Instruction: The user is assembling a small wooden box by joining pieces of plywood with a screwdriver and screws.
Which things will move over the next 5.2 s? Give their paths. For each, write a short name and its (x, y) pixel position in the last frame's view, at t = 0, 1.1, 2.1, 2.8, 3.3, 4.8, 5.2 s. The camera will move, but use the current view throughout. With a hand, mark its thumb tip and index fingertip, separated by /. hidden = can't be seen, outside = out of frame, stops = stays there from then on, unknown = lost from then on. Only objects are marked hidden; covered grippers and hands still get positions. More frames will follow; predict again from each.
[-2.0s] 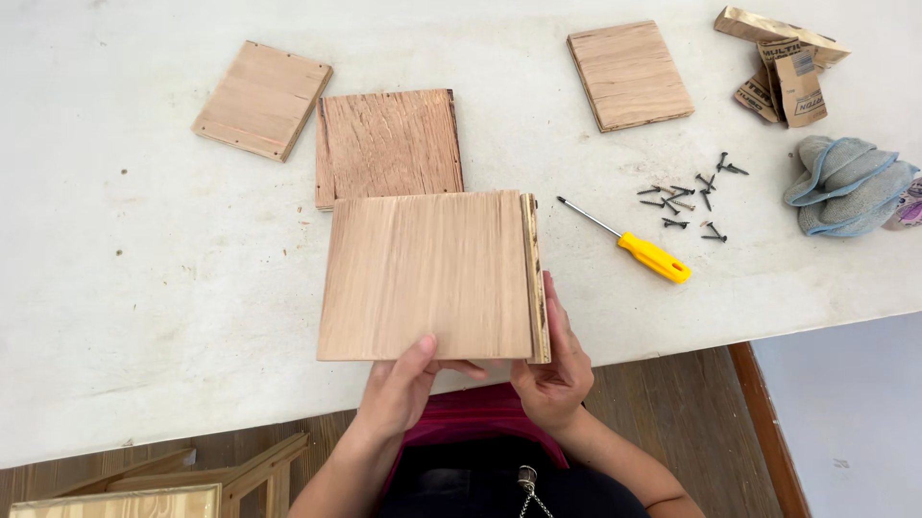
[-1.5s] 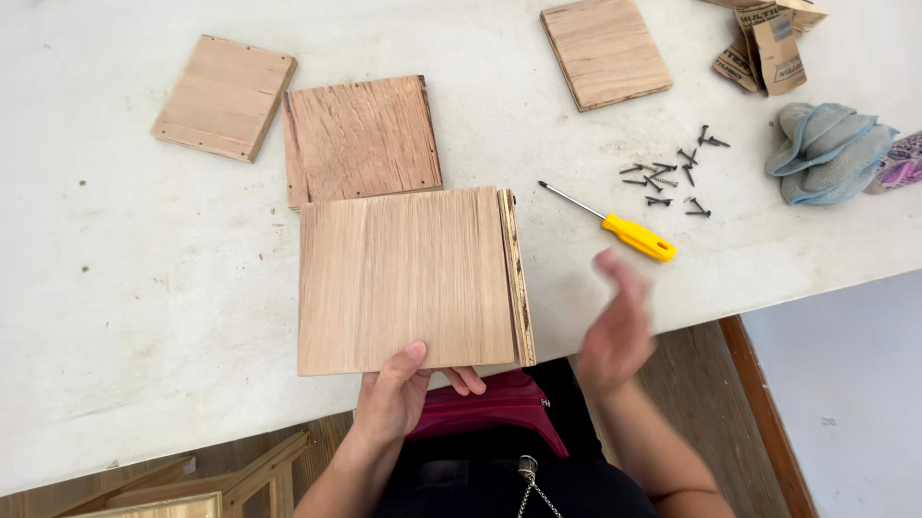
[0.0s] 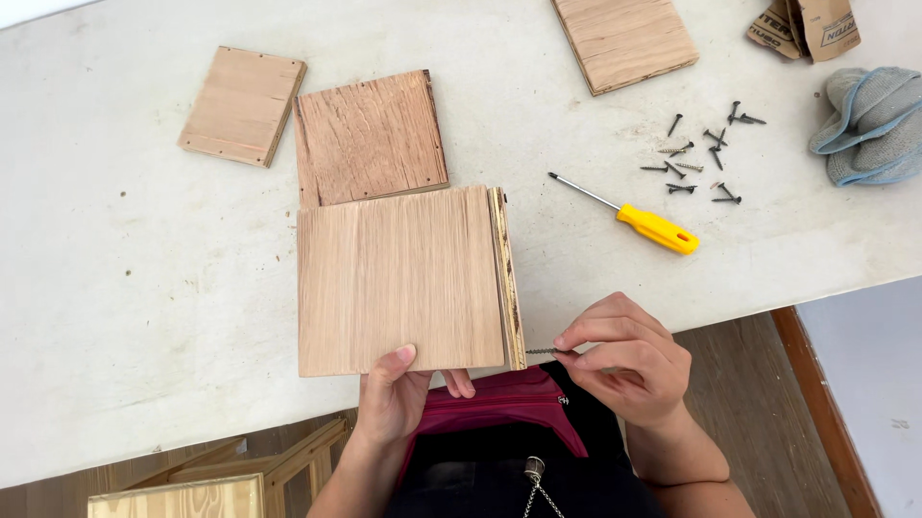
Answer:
joined plywood box panels: (409, 282) (409, 286) (416, 287) (425, 262) stops
black screw: (543, 351) (526, 361) (536, 359) (547, 336) stops
left hand: (411, 347)/(462, 373) (410, 346)/(462, 380) (419, 351)/(471, 386) (434, 332)/(467, 298) stops
right hand: (554, 347)/(579, 363) (524, 359)/(533, 352) (537, 359)/(535, 348) (548, 337)/(537, 332) (552, 350)/(551, 331) (550, 344)/(547, 348) (539, 342)/(545, 346)

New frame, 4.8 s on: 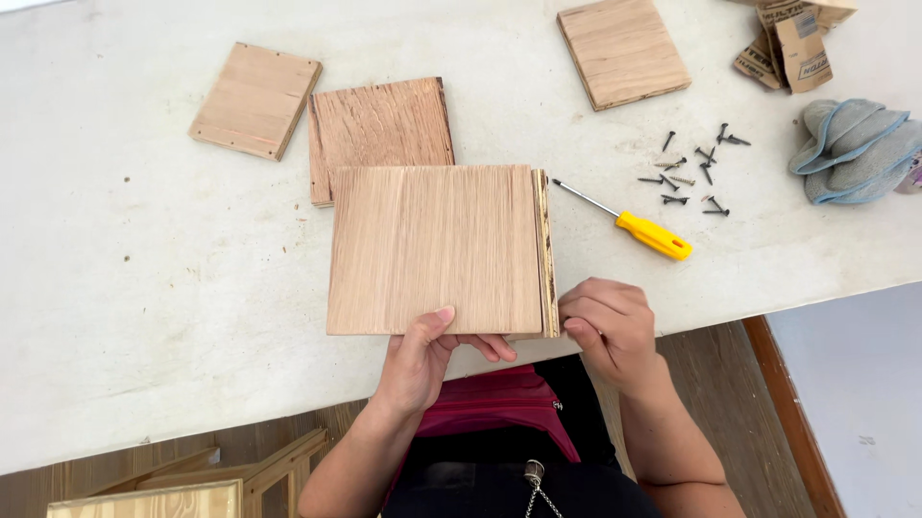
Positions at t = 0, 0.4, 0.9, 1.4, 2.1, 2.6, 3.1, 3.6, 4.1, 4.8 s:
right hand: (566, 319)/(558, 330) (555, 318)/(556, 328) (551, 332)/(546, 314) (552, 319)/(550, 316) (552, 335)/(555, 323) (563, 325)/(567, 315) (562, 320)/(564, 314) (559, 324)/(562, 317) (557, 319)/(559, 318) (548, 318)/(593, 317)

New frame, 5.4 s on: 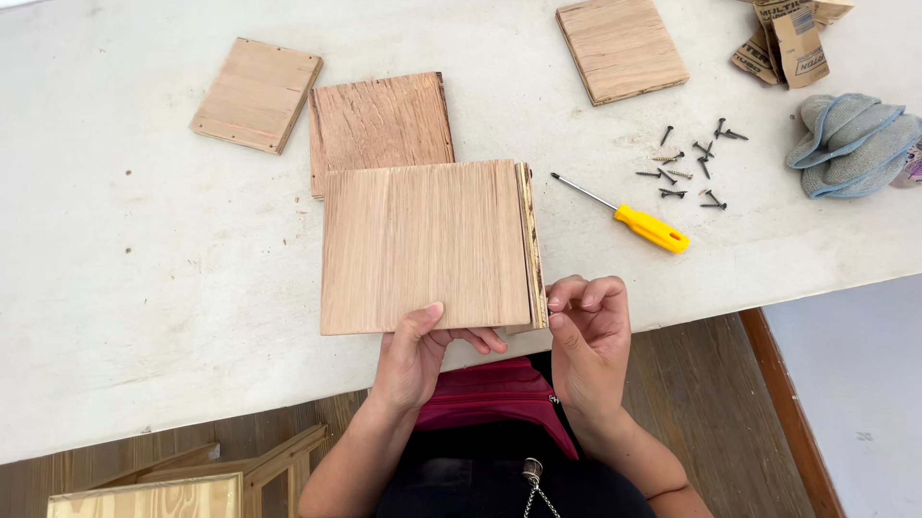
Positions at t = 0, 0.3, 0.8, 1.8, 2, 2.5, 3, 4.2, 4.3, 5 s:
joined plywood box panels: (431, 248) (430, 249) (435, 250) (439, 249) (452, 255) (460, 260) (442, 262) (443, 249) (442, 249) (433, 254)
yellow-handled screwdriver: (625, 214) (625, 214) (638, 211) (661, 297) (674, 301) (698, 328) (679, 332) stops
black screw: (550, 311) (546, 312) (551, 315) (555, 313) (563, 331) (576, 340) (555, 330) (563, 329) stops
left hand: (441, 316)/(460, 279) (437, 317)/(460, 282) (438, 315)/(473, 294) (443, 297)/(493, 328) (456, 301)/(499, 334) (467, 311)/(511, 355) (449, 311)/(495, 325) (504, 298)/(512, 341) (505, 299)/(516, 342) (497, 301)/(497, 349)
right hand: (553, 312)/(594, 308) (612, 234)/(640, 202) (650, 228)/(658, 206) (687, 286)/(685, 287) (699, 292)/(706, 286) (746, 323)/(749, 315) (720, 355)/(737, 316) (716, 343)/(698, 326) (712, 347)/(689, 311) (719, 359)/(702, 325)

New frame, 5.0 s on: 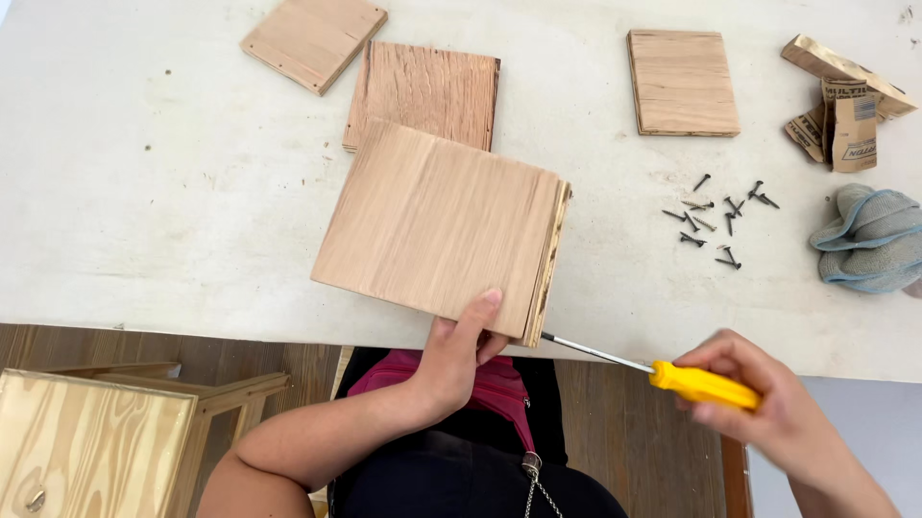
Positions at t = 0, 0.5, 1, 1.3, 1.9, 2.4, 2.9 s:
joined plywood box panels: (445, 230) (452, 224) (451, 230) (450, 226) (457, 230) (452, 223) (476, 218)
left hand: (495, 293)/(481, 340) (516, 296)/(501, 331) (513, 302)/(502, 340) (515, 295)/(488, 331) (521, 303)/(498, 352) (520, 302)/(508, 349) (528, 302)/(546, 298)
right hand: (692, 411)/(684, 374) (661, 377)/(680, 366) (663, 413)/(675, 372) (692, 385)/(689, 366) (701, 384)/(725, 377) (679, 408)/(723, 372) (684, 408)/(688, 373)

